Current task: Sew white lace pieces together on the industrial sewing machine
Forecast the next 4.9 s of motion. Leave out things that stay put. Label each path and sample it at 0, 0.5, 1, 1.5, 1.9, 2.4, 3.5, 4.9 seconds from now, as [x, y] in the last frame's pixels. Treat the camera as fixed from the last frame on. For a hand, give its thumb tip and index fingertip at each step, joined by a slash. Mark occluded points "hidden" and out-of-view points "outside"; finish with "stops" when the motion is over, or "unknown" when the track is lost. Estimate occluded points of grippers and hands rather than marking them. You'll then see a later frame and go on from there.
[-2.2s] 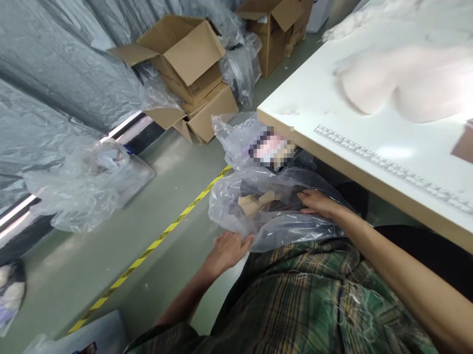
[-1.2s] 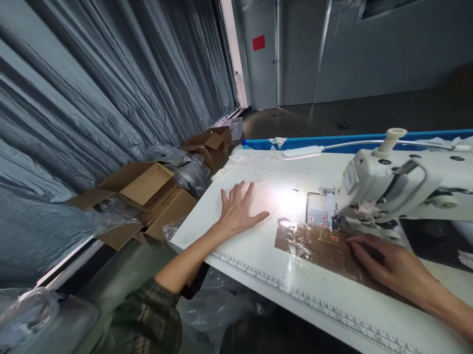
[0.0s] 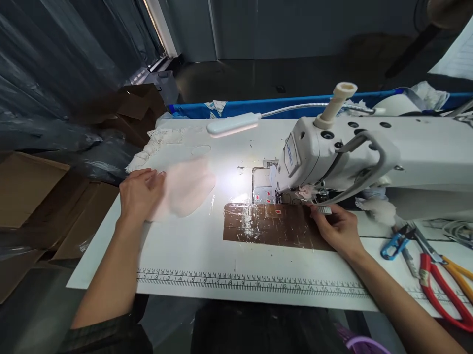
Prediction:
sheer pale pink fabric piece: hidden hidden [181, 187] [165, 198] [166, 201] [272, 252] [274, 224] [269, 223]
left hand: [164, 177]/[160, 176] [165, 175]/[163, 173] [170, 180]/[168, 177] [152, 178]/[152, 184] [175, 195]/[167, 189] [265, 266]/[266, 248] [259, 208]/[254, 209] [249, 199]/[239, 201]
right hand: [311, 212]/[310, 215] [307, 221]/[300, 219] [301, 235]/[295, 223] [303, 231]/[296, 221] [303, 225]/[296, 219] [290, 277]/[275, 263] [288, 215]/[288, 217] [290, 211]/[288, 211]

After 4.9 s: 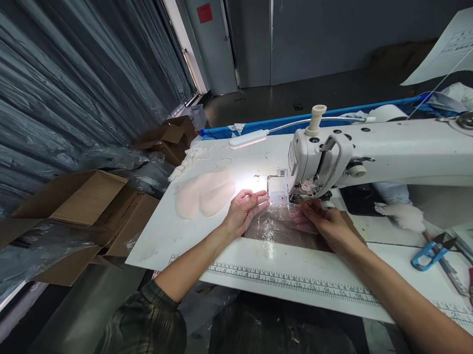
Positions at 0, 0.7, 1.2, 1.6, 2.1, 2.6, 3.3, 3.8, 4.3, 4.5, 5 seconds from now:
sheer pale pink fabric piece: [281, 218] [290, 228] [300, 307] [293, 224] [283, 222] [279, 220] [281, 219] [279, 219] [282, 220] stops
left hand: [262, 195]/[254, 199] [275, 218]/[276, 222] [291, 276]/[307, 267] [276, 217]/[275, 206] [273, 220]/[279, 210] [277, 217]/[271, 203] [277, 220]/[272, 206] [274, 220]/[271, 206] [279, 215]/[277, 210] [288, 219]/[288, 214] [288, 213]/[290, 201]
right hand: [299, 207]/[300, 210] [304, 220]/[311, 233] [311, 302]/[303, 308] [308, 212]/[314, 219] [287, 233]/[282, 228] [298, 226]/[287, 216] [301, 225]/[289, 214] [308, 231]/[292, 224] [305, 235]/[290, 229] [304, 235]/[289, 228] [302, 226]/[289, 216]

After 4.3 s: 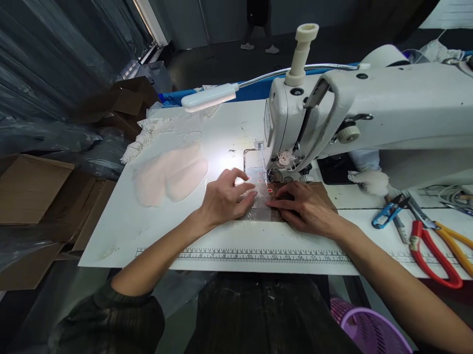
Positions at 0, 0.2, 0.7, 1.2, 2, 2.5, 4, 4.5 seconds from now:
sheer pale pink fabric piece: [259, 199] [261, 200] [259, 199] [259, 200] [261, 201] [264, 198] [259, 184] [259, 184]
left hand: [255, 194]/[253, 188] [265, 198]/[264, 191] [264, 191]/[267, 177] [264, 191]/[267, 178] [264, 195]/[268, 189] [266, 197]/[267, 184] [262, 199]/[265, 200] [261, 204]/[263, 205]
right hand: [281, 212]/[267, 207] [281, 211]/[266, 206] [279, 202]/[266, 194] [278, 202]/[266, 194] [279, 202]/[266, 194] [279, 201]/[269, 187] [285, 194]/[274, 184] [283, 196]/[270, 186]

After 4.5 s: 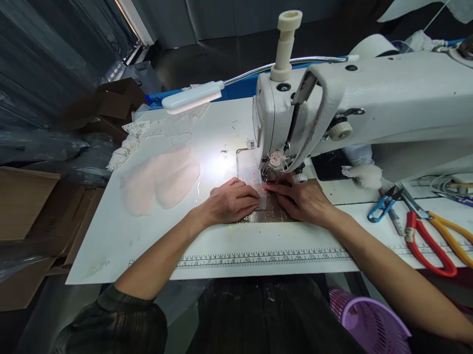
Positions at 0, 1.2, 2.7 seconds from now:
sheer pale pink fabric piece: [253, 185] [250, 181] [248, 171]
left hand: [256, 206]/[258, 206] [256, 212]/[262, 200] [254, 193]/[259, 182]
right hand: [278, 196]/[265, 186] [274, 195]/[264, 183] [286, 183]/[285, 188]

